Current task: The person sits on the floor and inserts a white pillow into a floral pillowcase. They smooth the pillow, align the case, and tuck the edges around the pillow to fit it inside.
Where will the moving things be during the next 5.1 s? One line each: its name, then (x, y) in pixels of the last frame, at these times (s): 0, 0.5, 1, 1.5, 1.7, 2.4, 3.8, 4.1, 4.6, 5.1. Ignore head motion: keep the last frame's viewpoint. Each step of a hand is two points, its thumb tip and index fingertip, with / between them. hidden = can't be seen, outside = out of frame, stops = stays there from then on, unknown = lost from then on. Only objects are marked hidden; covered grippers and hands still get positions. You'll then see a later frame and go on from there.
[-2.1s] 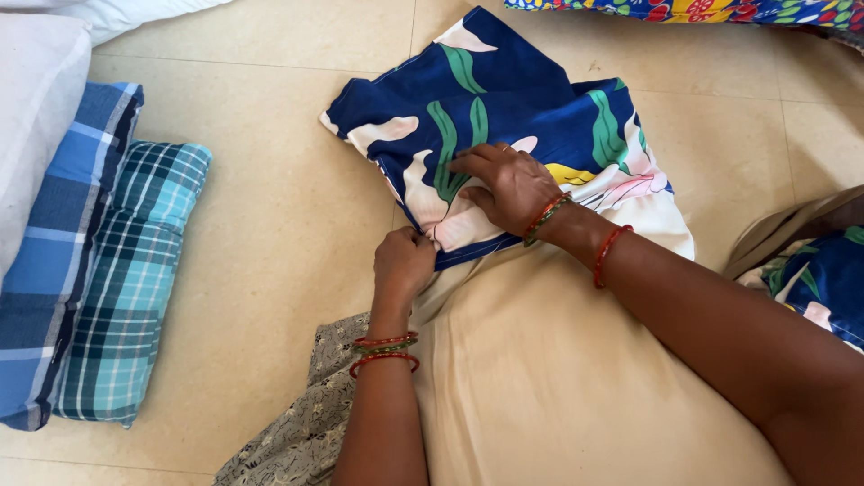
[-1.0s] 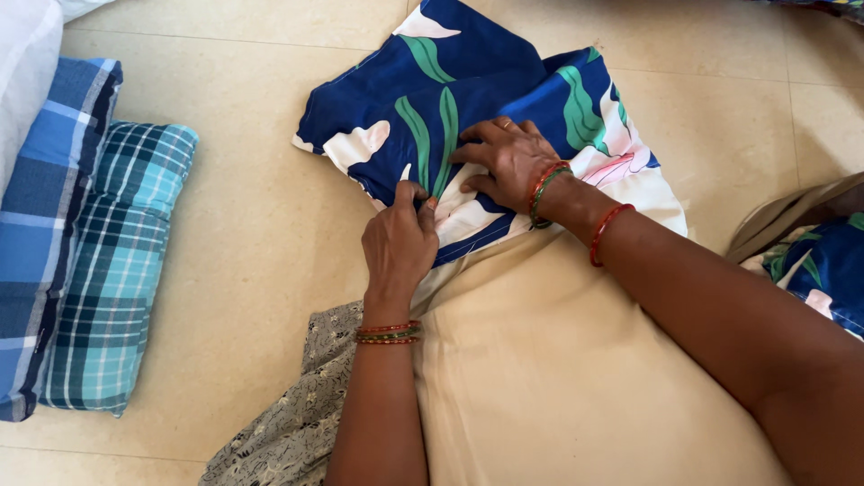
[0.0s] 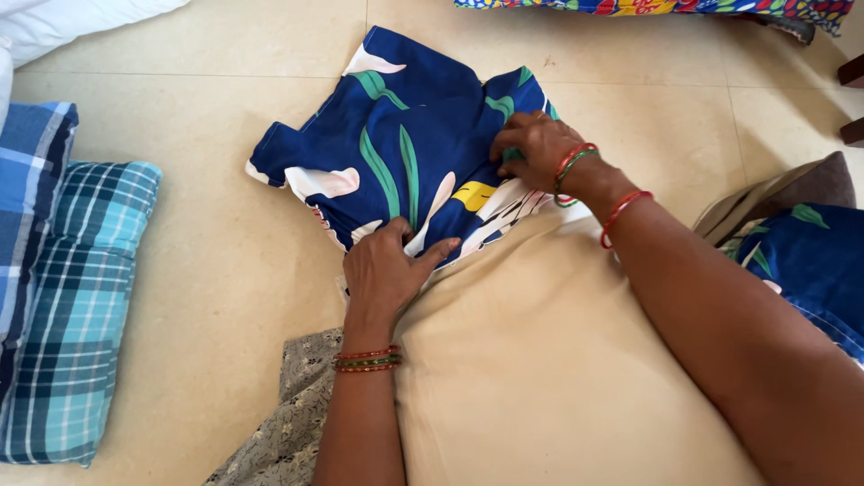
blue floral pillowcase: (421, 155) (427, 156) (433, 155) (479, 162) outside (439, 202) (432, 182) (427, 177) (421, 176) (435, 179)
cream-white pillow: (540, 358) (540, 355) (542, 384) outside outside (512, 447) (520, 382) (504, 362) stops
left hand: (456, 245)/(409, 242) (459, 257)/(401, 240) (429, 257)/(379, 230) (400, 267)/(354, 221) (371, 173)/(296, 62) (360, 284)/(352, 265) (524, 224)/(530, 203) (500, 233)/(493, 220) (523, 216)/(508, 205) (480, 192)/(480, 190)
right hand: (506, 172)/(497, 155) (521, 181)/(525, 172) (550, 192)/(596, 142) (641, 203)/(670, 160) outside (569, 257)/(592, 232) (539, 228)/(533, 227) (544, 183)/(538, 181) (543, 188)/(541, 192) (571, 210)/(551, 208)

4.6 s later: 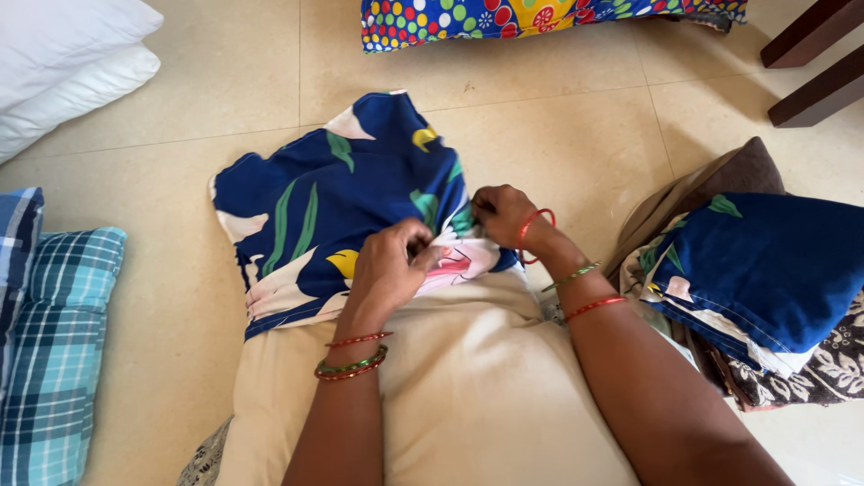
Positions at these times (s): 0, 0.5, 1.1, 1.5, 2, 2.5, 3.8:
blue floral pillowcase: (351, 219) (367, 219) (371, 218) (378, 214) (378, 212) (381, 213) (396, 190)
left hand: (439, 247)/(426, 237) (401, 228)/(400, 227) (424, 230)/(422, 233) (416, 220)/(409, 201) (407, 223)/(403, 205) (373, 232)/(376, 205) (422, 204)/(415, 193)
right hand: (476, 214)/(476, 217) (507, 231)/(492, 230) (490, 212)/(490, 200) (480, 207)/(481, 202) (478, 216)/(481, 214) (489, 225)/(482, 228) (516, 159)/(504, 170)

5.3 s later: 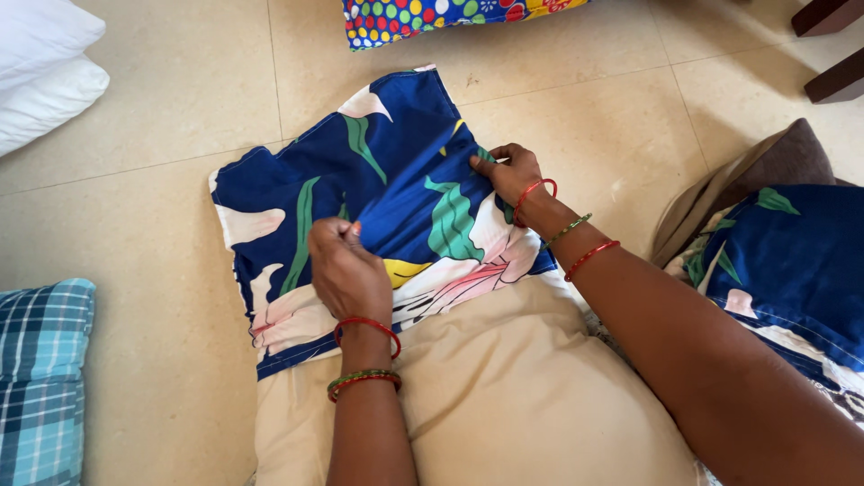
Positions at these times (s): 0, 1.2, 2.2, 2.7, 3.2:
blue floral pillowcase: (378, 223) (372, 225) (362, 223) (357, 221) (363, 232)
cream-white pillow: (466, 398) (466, 398) (466, 398) (466, 398) (472, 420)
left hand: (352, 225)/(346, 229) (388, 218)/(360, 204) (392, 229)/(384, 226) (401, 229)/(388, 214) (453, 277)/(437, 250)
right hand: (475, 158)/(489, 159) (478, 159)/(479, 160) (453, 189)/(459, 155) (479, 234)/(466, 212) (533, 264)/(520, 243)

